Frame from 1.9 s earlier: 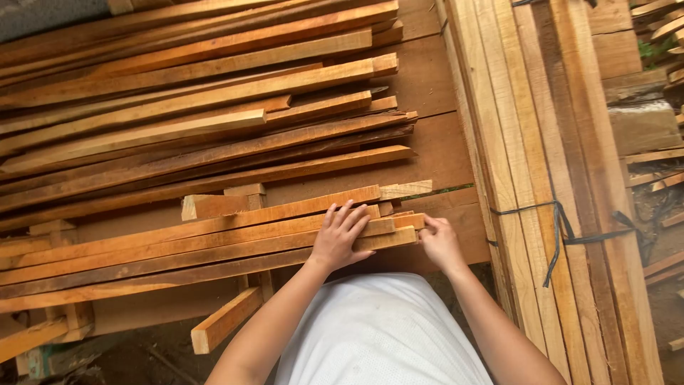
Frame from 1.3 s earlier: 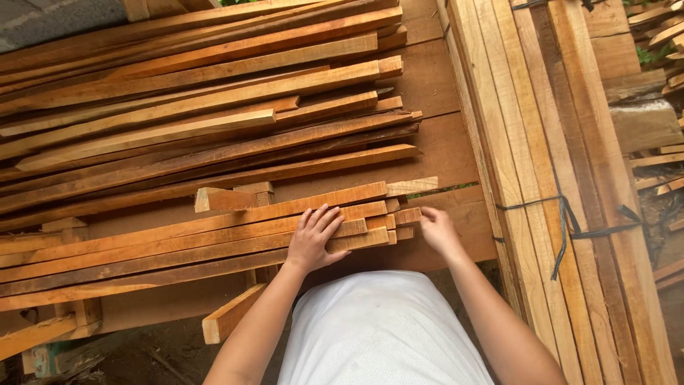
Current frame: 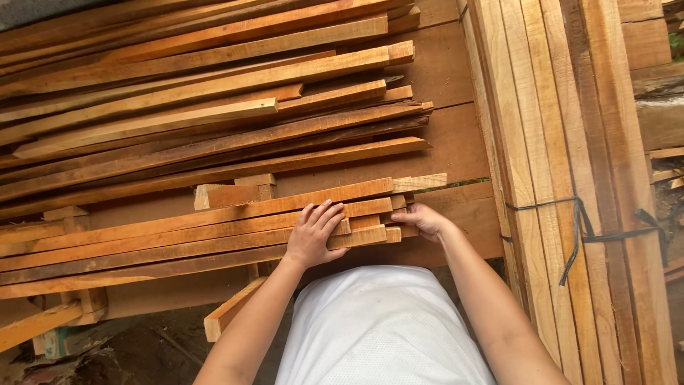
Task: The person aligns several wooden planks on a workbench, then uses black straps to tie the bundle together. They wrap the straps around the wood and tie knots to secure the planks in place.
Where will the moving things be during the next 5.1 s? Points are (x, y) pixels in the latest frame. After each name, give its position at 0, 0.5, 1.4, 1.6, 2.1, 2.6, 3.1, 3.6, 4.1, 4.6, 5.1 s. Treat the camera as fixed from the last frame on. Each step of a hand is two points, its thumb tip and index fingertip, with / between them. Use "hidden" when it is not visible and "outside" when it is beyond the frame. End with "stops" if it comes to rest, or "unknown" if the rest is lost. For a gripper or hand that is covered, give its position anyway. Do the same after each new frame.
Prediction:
left hand: (344, 249)/(344, 214) (352, 246)/(353, 213) (349, 254)/(352, 219) (350, 253)/(352, 218) (351, 253)/(352, 218) stops
right hand: (395, 218)/(394, 215) (401, 213)/(400, 208) (440, 178)/(424, 176) (437, 175)/(425, 175) (406, 183)/(403, 178) (407, 190)/(416, 181) (398, 227)/(393, 199) (393, 209)/(402, 201) (395, 212)/(401, 199) (396, 224)/(402, 198) (401, 213)/(403, 202)

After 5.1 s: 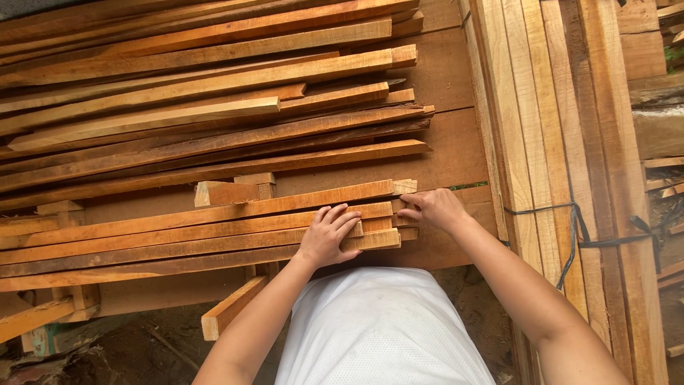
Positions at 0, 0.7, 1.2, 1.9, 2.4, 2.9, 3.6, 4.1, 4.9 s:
left hand: (356, 251)/(361, 217) (371, 244)/(374, 210) (370, 245)/(373, 212) (368, 244)/(368, 204) (365, 242)/(368, 208) (366, 242)/(367, 208) (365, 246)/(366, 210) (369, 247)/(368, 206) (378, 240)/(373, 199)
right hand: (403, 211)/(406, 200) (412, 196)/(413, 186) (400, 170)/(396, 167) (415, 169)/(404, 162) (422, 217)/(423, 204) (393, 243)/(403, 216) (426, 225)/(421, 217) (420, 190)/(419, 183) (404, 197)/(407, 194)

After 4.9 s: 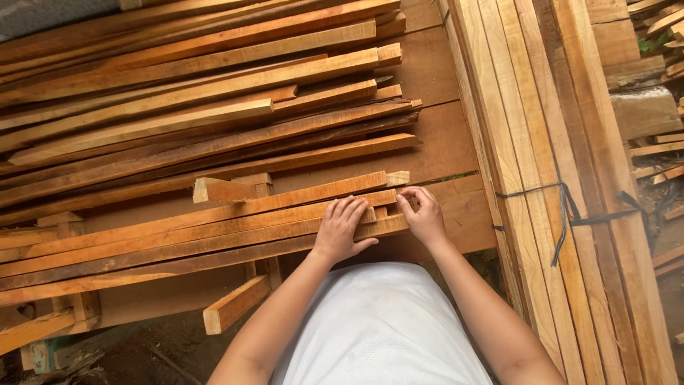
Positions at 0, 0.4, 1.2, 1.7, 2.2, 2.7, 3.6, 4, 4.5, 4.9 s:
left hand: (374, 242)/(368, 201) (362, 251)/(355, 209) (359, 248)/(358, 215) (358, 250)/(358, 217) (370, 244)/(369, 210) (371, 244)/(367, 210) (373, 249)/(366, 208) (372, 248)/(375, 213) stops
right hand: (397, 198)/(400, 196) (388, 241)/(388, 211) (388, 244)/(387, 210) (391, 246)/(388, 211) (403, 241)/(400, 210) (400, 246)/(398, 209) (441, 214)/(439, 210) (429, 221)/(430, 214) (456, 195)/(437, 191) (419, 199)/(417, 193)

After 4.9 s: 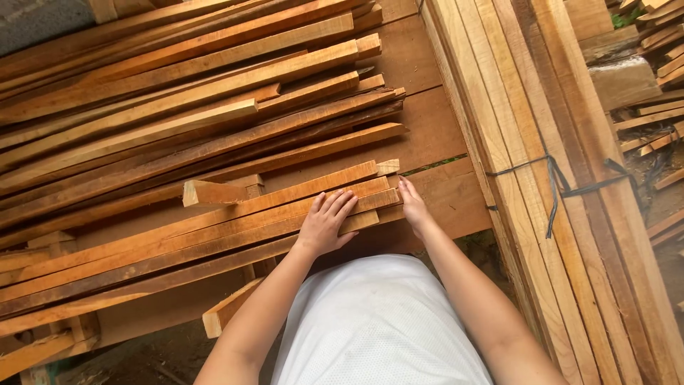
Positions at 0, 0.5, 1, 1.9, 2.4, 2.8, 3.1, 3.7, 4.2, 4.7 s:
bundle of wooden planks: (205, 245) (202, 247) (208, 239) (200, 231) (201, 238) (199, 242) (200, 245) stops
left hand: (355, 235)/(357, 197) (354, 211)/(344, 186) (343, 189)/(335, 179) (350, 183)/(341, 173) (350, 190)/(339, 164) (354, 216)/(349, 202) (359, 225)/(352, 201) (342, 240)/(336, 226) (372, 235)/(368, 219) (359, 216)/(336, 182)
right hand: (402, 184)/(400, 179) (394, 178)/(397, 169) (394, 190)/(384, 176) (387, 149)/(367, 152) (375, 152)/(366, 153) (383, 158)/(370, 157) (385, 161)/(374, 157) (395, 172)/(389, 164) (391, 182)/(388, 167) (389, 169)/(391, 162)

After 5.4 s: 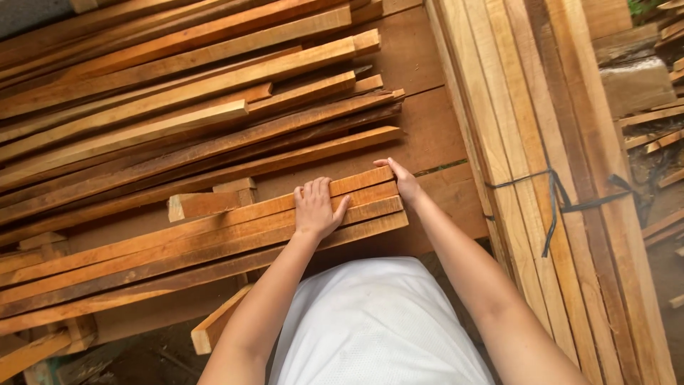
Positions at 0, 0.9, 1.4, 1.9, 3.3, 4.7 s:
bundle of wooden planks: (208, 248) (190, 259) (150, 250) (140, 252) (134, 247) (144, 247)
left hand: (348, 200)/(329, 182) (287, 216)/(283, 204) (194, 271)/(176, 232) (201, 269)/(181, 234) (121, 270)/(108, 243) (129, 277)/(153, 277)
right hand: (387, 159)/(371, 159) (301, 209)/(297, 193) (240, 261)/(234, 217) (231, 267)/(226, 224) (124, 277)/(113, 255) (135, 259)/(184, 266)

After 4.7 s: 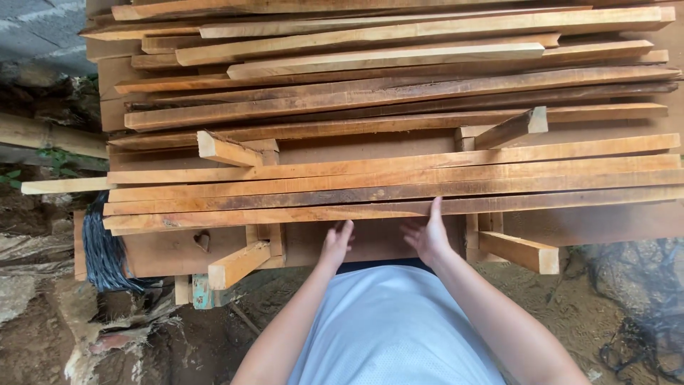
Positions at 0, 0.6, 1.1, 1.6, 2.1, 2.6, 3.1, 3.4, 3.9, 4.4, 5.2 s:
bundle of wooden planks: (385, 188) (364, 199) (354, 199) (364, 191) (331, 196) (323, 192) (290, 195) (277, 198) (296, 200) stops
left hand: (353, 219)/(345, 227) (330, 197)/(343, 213) (329, 197)/(336, 212) (355, 204)/(361, 218) (233, 266)/(233, 266) (214, 217)/(229, 229) (180, 213)/(210, 217) (186, 216)/(211, 217) (192, 221)/(215, 220) (203, 222)/(221, 221) (202, 222)/(219, 221)
right hand: (445, 190)/(426, 214) (364, 183)/(383, 173) (364, 187)/(377, 179) (372, 190)/(366, 156) (275, 223)/(269, 205) (224, 226)/(217, 188) (177, 187)/(222, 180) (150, 190)/(209, 182) (185, 176)/(231, 180) (188, 190)/(220, 192) (179, 191)/(211, 192)

